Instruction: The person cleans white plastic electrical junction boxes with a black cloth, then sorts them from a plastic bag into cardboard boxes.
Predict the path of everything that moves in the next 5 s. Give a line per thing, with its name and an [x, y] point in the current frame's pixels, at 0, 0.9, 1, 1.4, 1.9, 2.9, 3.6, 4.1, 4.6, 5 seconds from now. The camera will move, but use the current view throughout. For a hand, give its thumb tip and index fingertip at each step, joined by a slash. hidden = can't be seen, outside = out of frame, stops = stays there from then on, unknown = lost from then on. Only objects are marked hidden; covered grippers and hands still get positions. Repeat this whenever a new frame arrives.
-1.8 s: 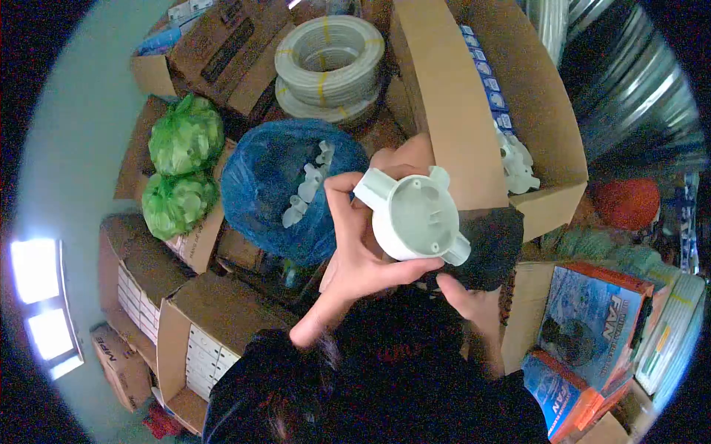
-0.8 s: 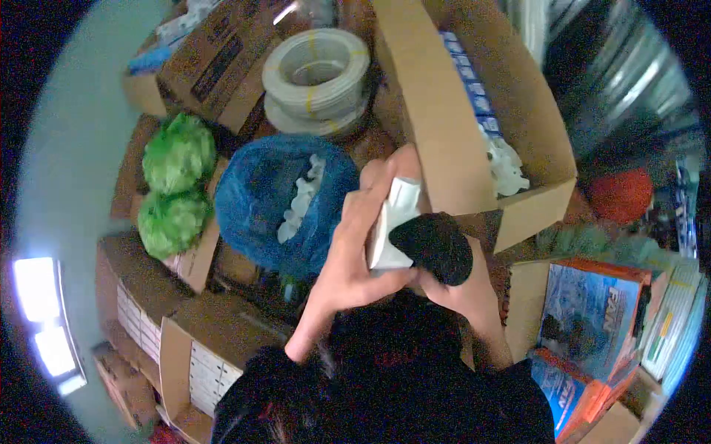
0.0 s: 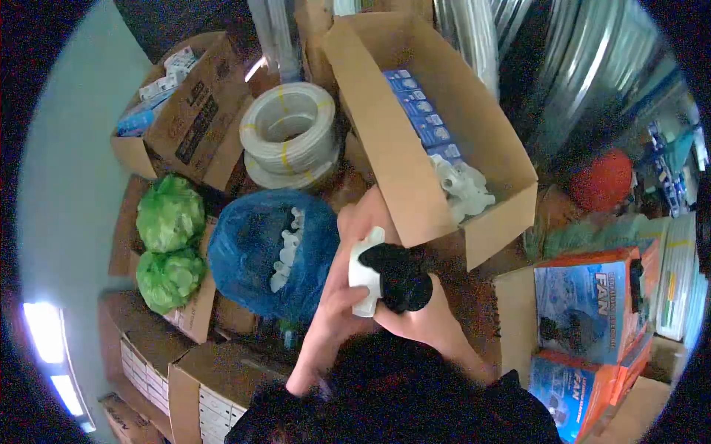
white three-way junction box: [366, 272] [368, 229] [375, 223] [387, 222] [394, 242] [375, 247] [334, 234] [342, 228] [329, 245] [315, 222]
black cloth: [399, 276] [465, 250] [445, 261] [412, 262] [438, 240] [420, 244] [412, 252] [393, 267] [346, 291] [375, 302]
left hand: [369, 291]/[367, 232] [399, 271]/[338, 189] [397, 267]/[349, 181] [391, 268]/[365, 183] [398, 280]/[385, 199] [388, 280]/[362, 212] [293, 246]/[345, 208] [283, 219]/[347, 191] [289, 251]/[329, 205] [273, 225]/[325, 188]
right hand: [370, 305]/[374, 273] [438, 265]/[440, 238] [428, 276]/[432, 253] [415, 275]/[423, 258] [429, 260]/[434, 238] [410, 262]/[393, 236] [391, 275]/[393, 253] [375, 296]/[386, 284] [333, 317]/[339, 309] [347, 334]/[358, 317]

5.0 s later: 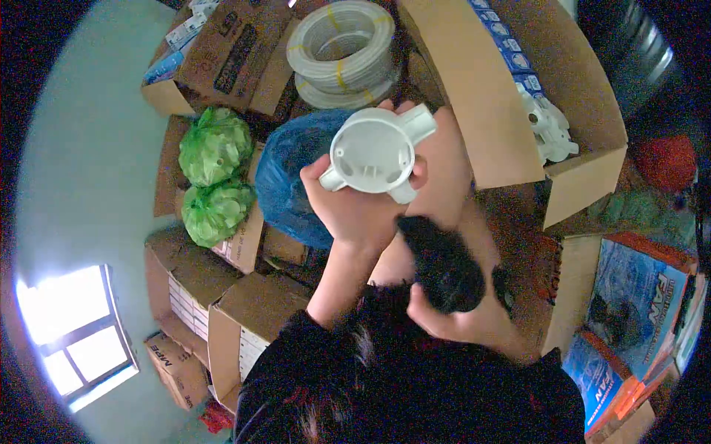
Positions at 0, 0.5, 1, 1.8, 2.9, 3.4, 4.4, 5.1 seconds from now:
white three-way junction box: [373, 152] [378, 154] [402, 186] [424, 191] [459, 169] [471, 164] [446, 194] hidden
black cloth: [442, 264] [484, 276] [483, 268] [432, 241] [474, 217] [489, 190] [495, 244] [548, 257]
left hand: [314, 157]/[386, 107] [279, 228]/[344, 110] [314, 240]/[347, 109] [356, 231]/[401, 147] [420, 172]/[447, 116] [465, 179]/[459, 109] [385, 242]/[428, 118] [313, 83]/[313, 71]
right hand: [402, 303]/[418, 280] [446, 320]/[452, 269] [448, 328]/[446, 304] [418, 273]/[424, 254] [460, 254]/[482, 230] [477, 234]/[481, 194] [449, 287]/[467, 259] [531, 281]/[538, 259]

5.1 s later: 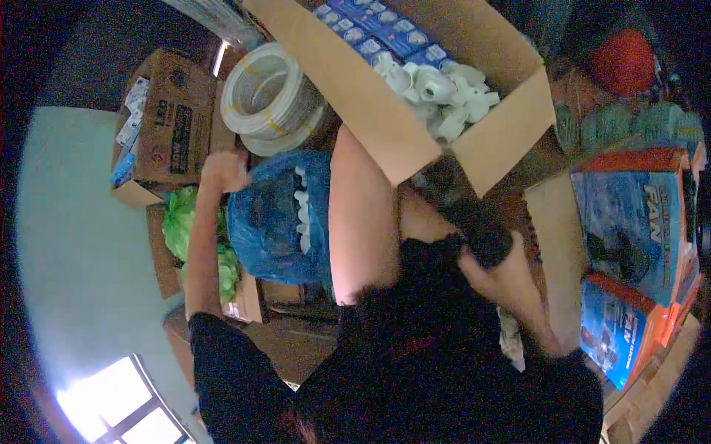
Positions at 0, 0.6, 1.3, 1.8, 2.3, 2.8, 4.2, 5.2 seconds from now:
black cloth: [480, 228] [550, 219] [532, 226] [596, 203] [618, 146] [579, 172] [375, 247] [451, 201]
white three-way junction box: hidden hidden hidden [306, 217] [303, 233] [246, 186] [328, 240] [344, 228]
left hand: [229, 151]/[229, 139] [454, 63]/[438, 30] [281, 195]/[268, 192] [310, 230]/[294, 219] [301, 240]/[290, 235] [223, 210]/[215, 197] [246, 246]/[283, 189] [257, 231]/[285, 184]
right hand: [467, 259]/[471, 233] [555, 221]/[573, 197] [542, 233]/[568, 213] [587, 212]/[611, 196] [616, 160]/[639, 149] [575, 207]/[591, 194] [345, 273]/[344, 255] [536, 152]/[468, 120]

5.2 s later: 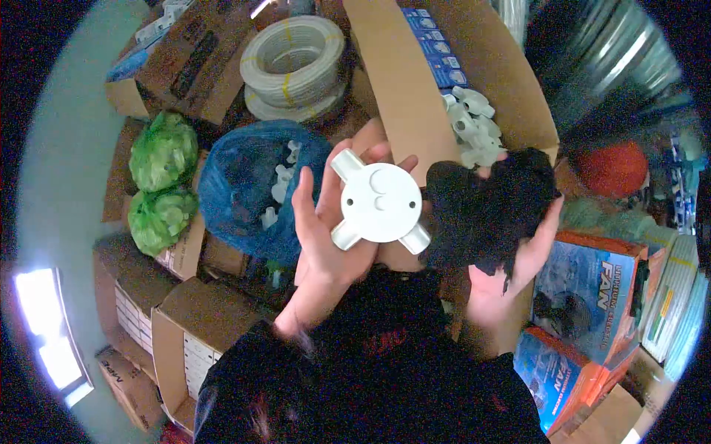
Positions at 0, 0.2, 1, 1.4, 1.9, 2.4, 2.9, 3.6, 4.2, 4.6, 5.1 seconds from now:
black cloth: [489, 211] [459, 214] [484, 222] [462, 207] [446, 206] [413, 231] [431, 230] [434, 238] [474, 227] [464, 236] [469, 231]
white three-way junction box: [381, 203] [386, 208] [393, 232] [388, 230] [384, 229] [363, 204] [376, 209] [370, 205] [362, 187] [364, 189] [398, 197]
left hand: [293, 172]/[344, 140] [293, 177]/[352, 143] [292, 177]/[368, 149] [297, 181]/[380, 161] [297, 171]/[381, 165] [269, 202]/[365, 152] [327, 290]/[400, 165] [247, 240]/[348, 148] [257, 190]/[311, 133] [263, 190]/[316, 139] [393, 206]/[350, 144]
right hand: [560, 197]/[526, 159] [453, 239]/[462, 174] [434, 252]/[452, 207] [414, 233]/[425, 210] [413, 225]/[415, 204] [362, 252]/[387, 210] [365, 246]/[401, 190] [385, 266]/[414, 197] [486, 209]/[479, 178] [474, 237]/[463, 190] [432, 226]/[447, 208]

